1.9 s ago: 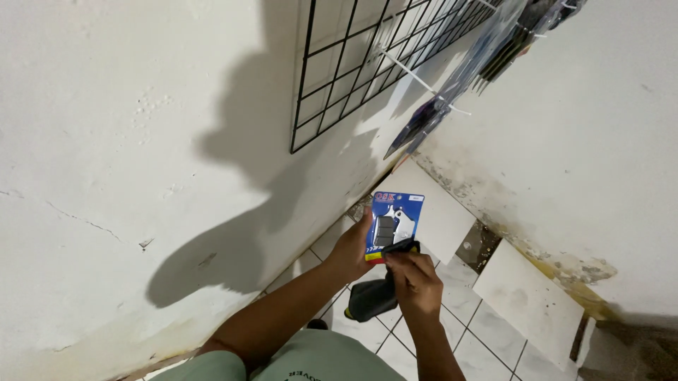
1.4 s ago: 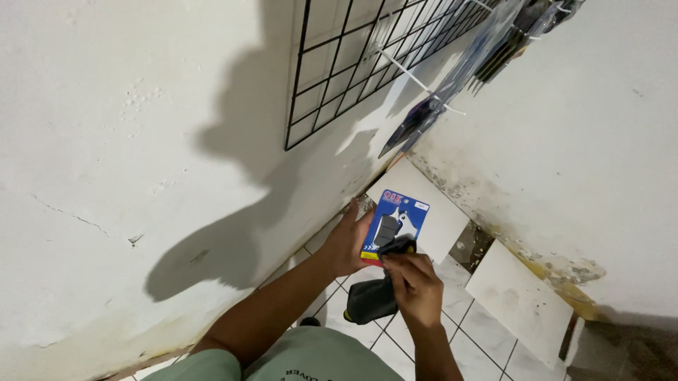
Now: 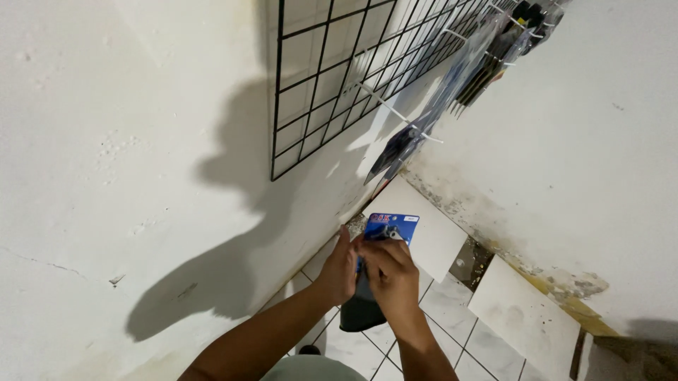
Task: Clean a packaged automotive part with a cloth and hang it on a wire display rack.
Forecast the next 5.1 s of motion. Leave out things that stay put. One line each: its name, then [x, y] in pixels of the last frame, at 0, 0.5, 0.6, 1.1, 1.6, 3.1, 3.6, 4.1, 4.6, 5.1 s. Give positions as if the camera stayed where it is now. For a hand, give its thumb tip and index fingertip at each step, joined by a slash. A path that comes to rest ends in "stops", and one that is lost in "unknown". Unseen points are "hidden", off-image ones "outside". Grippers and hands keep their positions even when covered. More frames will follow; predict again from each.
blue brake pad package: [388, 239] [381, 239] [381, 238] [385, 242] [380, 251] [381, 277] [386, 277] [386, 277] [384, 270] [381, 257]
grey and yellow cloth: [361, 305] [352, 294] [358, 281] [374, 325] [414, 283] [398, 297] [399, 309] [393, 297] [394, 302] [394, 296]
left hand: [343, 228]/[384, 233] [335, 221]/[377, 222] [349, 237]/[373, 227] [377, 255]/[386, 243] [357, 284]/[373, 255] [383, 287]/[392, 270] [381, 290]/[393, 268] [379, 289]/[394, 269] [380, 281]/[390, 264] [371, 265]/[378, 253]
right hand: [365, 259]/[360, 249] [358, 272]/[354, 256] [363, 284]/[355, 269] [370, 293]/[361, 282] [412, 293]/[400, 278] [390, 269]/[378, 265] [408, 266]/[394, 263] [389, 281]/[380, 269] [401, 269]/[395, 257] [408, 257]/[399, 254]

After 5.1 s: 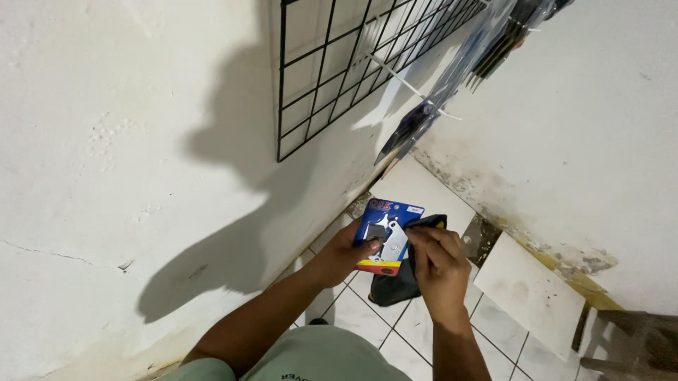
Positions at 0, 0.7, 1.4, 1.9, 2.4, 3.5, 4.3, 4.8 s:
blue brake pad package: [388, 236] [387, 248] [393, 253] [394, 262] [388, 260] [385, 249] [390, 246] [399, 243]
grey and yellow cloth: [400, 275] [408, 250] [424, 269] [433, 265] [430, 276] [429, 282] [387, 289] [393, 291]
left hand: [377, 244]/[384, 232] [386, 257]/[394, 239] [381, 259]/[392, 244] [379, 267]/[390, 255] [379, 267]/[387, 252] [369, 254]/[377, 237] [377, 256]/[383, 237] [387, 253]/[395, 229]
right hand: [416, 235]/[406, 233] [403, 232]/[391, 230] [430, 232]/[420, 229] [438, 231]/[430, 229] [398, 228]/[391, 219] [459, 228]/[467, 225] [414, 240]/[410, 231] [425, 251]/[418, 246]

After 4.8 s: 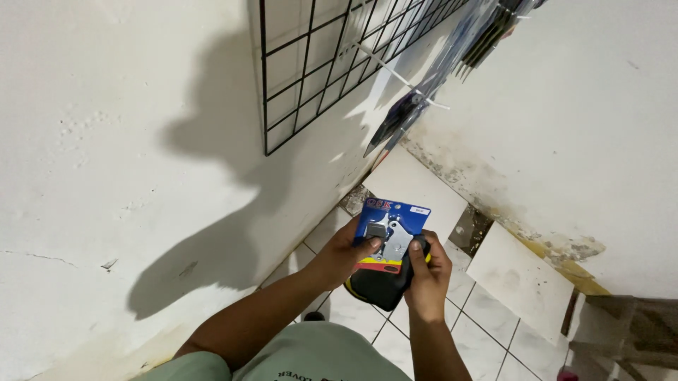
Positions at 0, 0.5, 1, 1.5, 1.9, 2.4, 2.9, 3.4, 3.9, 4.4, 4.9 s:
blue brake pad package: [389, 236] [396, 227] [394, 214] [394, 205] [400, 218] [407, 218] [391, 221] [393, 225] [402, 225] [386, 210] [361, 210]
grey and yellow cloth: [383, 284] [374, 293] [371, 273] [374, 275] [375, 273] [378, 278] [418, 259] [376, 277] [392, 278] [371, 266] [350, 255]
left hand: [377, 246]/[384, 222] [382, 238]/[386, 223] [385, 230]/[385, 214] [389, 224]/[388, 207] [391, 236]/[393, 220] [385, 250]/[392, 213] [362, 247]/[375, 207] [366, 251]/[383, 214] [370, 252]/[388, 213] [358, 236]/[371, 199] [333, 236]/[351, 199]
right hand: [414, 243]/[408, 238] [411, 254]/[407, 253] [411, 254]/[407, 238] [404, 257]/[387, 243] [410, 243]/[406, 238] [427, 245]/[412, 236] [419, 243]/[441, 213] [393, 234]/[385, 216] [390, 225]/[386, 212] [379, 246]/[371, 232] [377, 225]/[367, 207]

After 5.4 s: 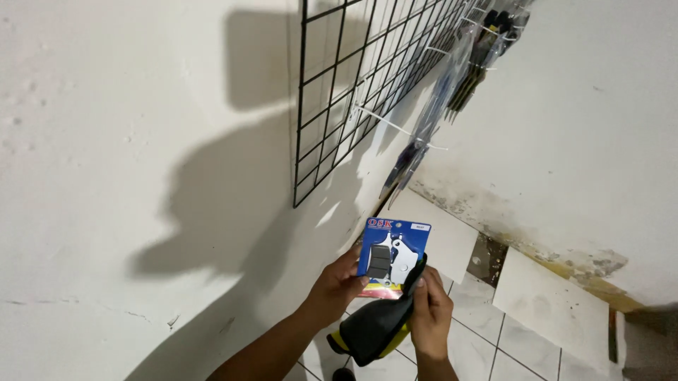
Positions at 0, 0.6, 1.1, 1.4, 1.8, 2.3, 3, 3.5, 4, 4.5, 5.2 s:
blue brake pad package: [392, 258] [458, 220] [563, 126] [604, 71] [636, 2] outside outside outside outside outside outside
grey and yellow cloth: [376, 323] [445, 278] [545, 192] [569, 148] [586, 89] [593, 31] outside outside outside outside outside
left hand: [363, 287]/[369, 241] [432, 247]/[429, 197] [531, 152]/[536, 103] [566, 97]/[589, 39] [587, 38]/outside outside outside outside outside outside outside
right hand: [418, 282]/[407, 267] [484, 235]/[469, 233] [586, 142]/[566, 148] [619, 92]/[599, 96] [646, 29]/[626, 31] outside outside outside outside outside outside

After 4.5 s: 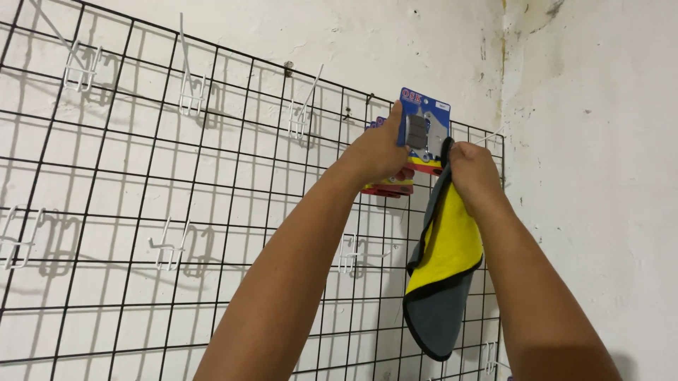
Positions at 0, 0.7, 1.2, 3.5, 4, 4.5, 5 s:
blue brake pad package: [424, 130] [415, 148] [405, 147] hidden hidden hidden hidden
grey and yellow cloth: [445, 254] [442, 262] [426, 262] hidden hidden outside outside
left hand: [413, 153]/[404, 110] [395, 169]/[386, 126] [390, 166]/[380, 127] outside unknown
right hand: [454, 152]/[439, 162] [450, 167]/[442, 177] [433, 164]/[423, 171] unknown

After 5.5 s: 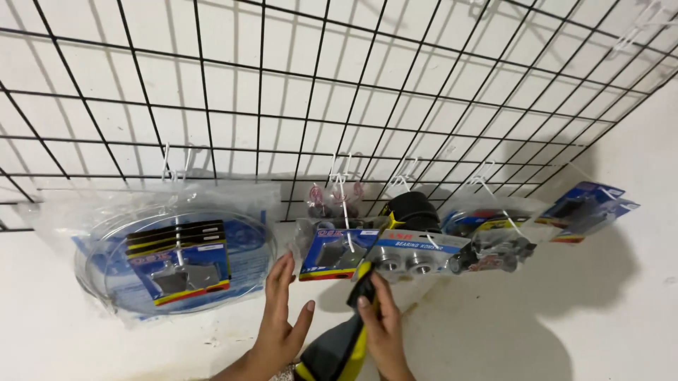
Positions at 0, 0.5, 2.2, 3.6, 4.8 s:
grey and yellow cloth: [341, 341] [332, 350] outside outside outside
blue brake pad package: [337, 255] [335, 273] outside outside outside
left hand: [312, 304]/[292, 259] [308, 305]/[307, 273] outside outside outside
right hand: [361, 302]/[367, 274] [362, 302]/[361, 284] outside outside outside

